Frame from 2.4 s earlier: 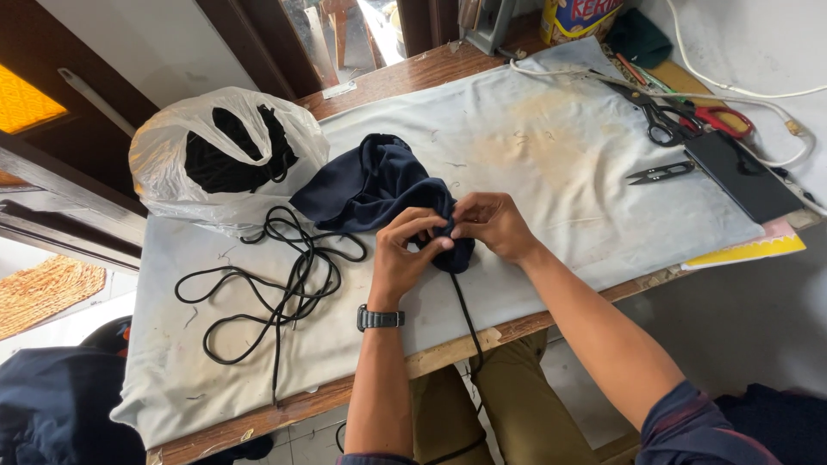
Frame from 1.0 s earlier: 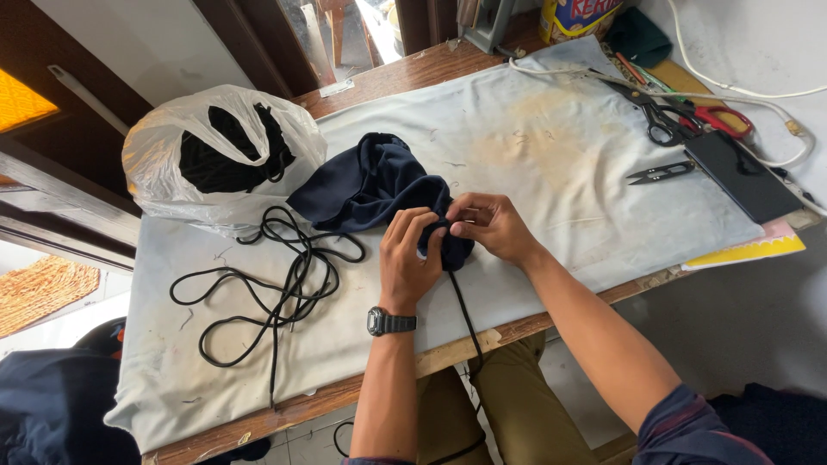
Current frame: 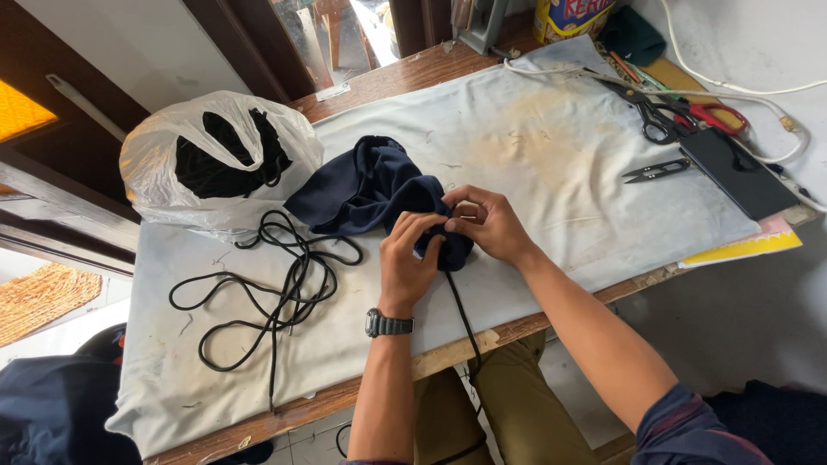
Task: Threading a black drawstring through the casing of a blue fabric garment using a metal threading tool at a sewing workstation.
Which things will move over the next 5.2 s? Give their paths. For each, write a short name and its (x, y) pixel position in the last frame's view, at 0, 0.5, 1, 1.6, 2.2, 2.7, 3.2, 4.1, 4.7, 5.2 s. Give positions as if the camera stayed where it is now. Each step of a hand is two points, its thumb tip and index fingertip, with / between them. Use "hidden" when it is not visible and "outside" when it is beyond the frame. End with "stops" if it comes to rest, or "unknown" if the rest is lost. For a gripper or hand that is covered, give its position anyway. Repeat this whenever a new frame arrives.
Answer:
left hand: (443, 230)/(446, 220) (446, 236)/(444, 234) (444, 229)/(436, 235) (434, 226)/(428, 220) (431, 227)/(424, 228) (433, 224)/(436, 222) (430, 227)/(434, 223) (437, 222)/(433, 219) (438, 222)/(440, 224) (449, 226)/(439, 223)
right hand: (443, 224)/(442, 203) (445, 220)/(448, 220) (441, 222)/(439, 217) (442, 227)/(438, 221) (433, 243)/(430, 217) (440, 227)/(440, 208) (442, 227)/(442, 208) (443, 237)/(443, 216) (444, 239)/(449, 216) (449, 221)/(448, 202)

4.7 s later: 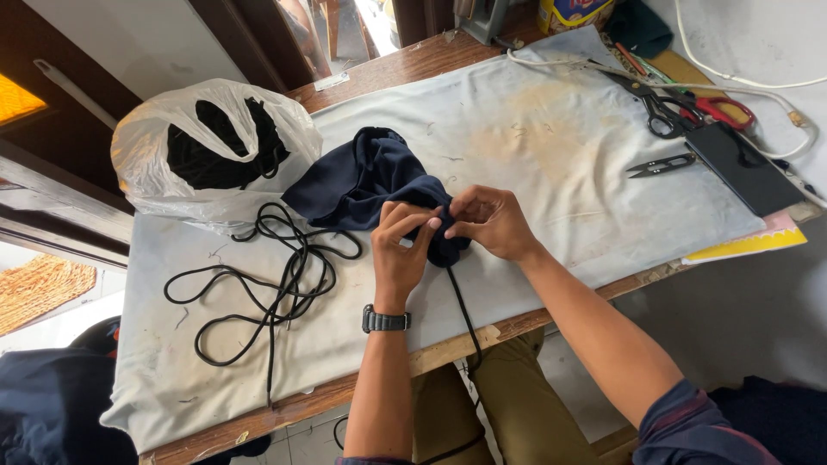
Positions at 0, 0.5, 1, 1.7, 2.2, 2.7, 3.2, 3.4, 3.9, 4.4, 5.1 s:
left hand: (439, 216)/(441, 218) (450, 221)/(440, 217) (443, 217)/(437, 195) (428, 212)/(434, 204) (430, 212)/(434, 216) (431, 214)/(437, 226) (450, 221)/(444, 218) (453, 223)/(453, 212) (446, 220)/(442, 218) (450, 220)/(448, 221) (443, 221)/(443, 216)
right hand: (445, 233)/(450, 211) (450, 215)/(450, 196) (444, 215)/(446, 206) (441, 214)/(440, 203) (438, 221)/(435, 211) (438, 225)/(437, 214) (440, 219)/(443, 213) (445, 209)/(459, 211) stops

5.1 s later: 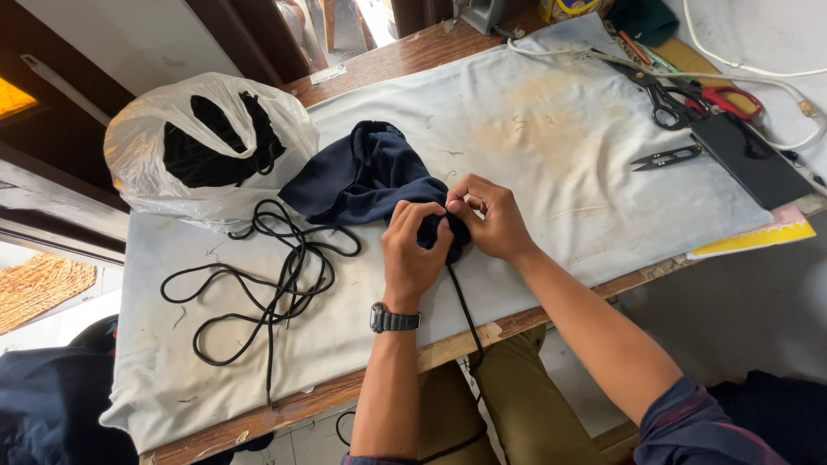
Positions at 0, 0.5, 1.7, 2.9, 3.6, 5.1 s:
navy blue fabric garment: (375, 181) (375, 181) (377, 182) (398, 184) stops
left hand: (443, 217)/(443, 211) (436, 212)/(434, 211) (440, 217)/(443, 224) (439, 226)/(418, 225) (451, 216)/(449, 199) (436, 207)/(439, 208)
right hand: (445, 200)/(447, 208) (437, 215)/(440, 211) (442, 209)/(443, 211) (513, 154)/(505, 164) (449, 200)/(448, 201) (443, 220)/(443, 197)

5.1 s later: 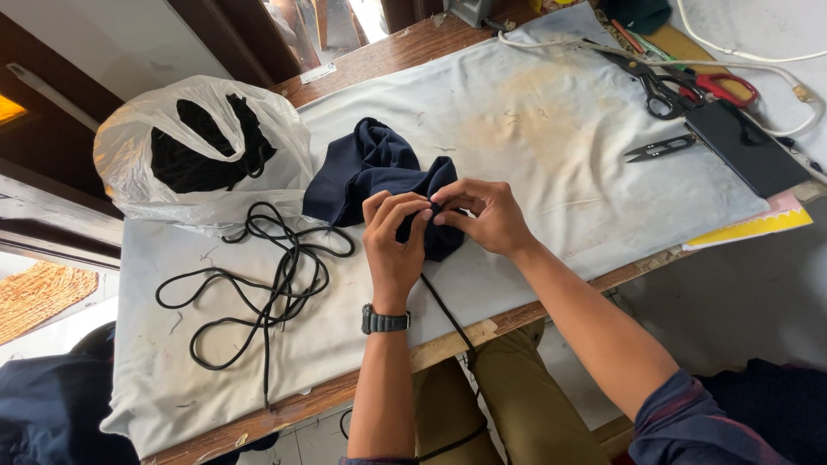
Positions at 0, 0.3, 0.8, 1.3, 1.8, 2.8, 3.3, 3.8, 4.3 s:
right hand: (435, 218)/(434, 196) (432, 216)/(436, 200) (432, 212)/(430, 195) (433, 210)/(433, 204) (433, 208)/(434, 193) (436, 207)/(441, 186) (433, 207)/(431, 199) (427, 221)/(430, 211) (420, 233)/(420, 212)

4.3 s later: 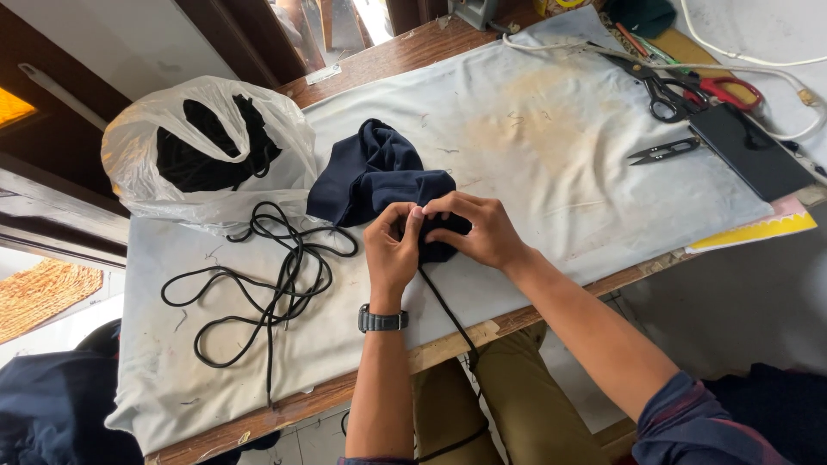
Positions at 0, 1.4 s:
left hand: (417, 205)/(422, 214) (432, 211)/(439, 213)
right hand: (423, 233)/(423, 212) (431, 211)/(435, 216)

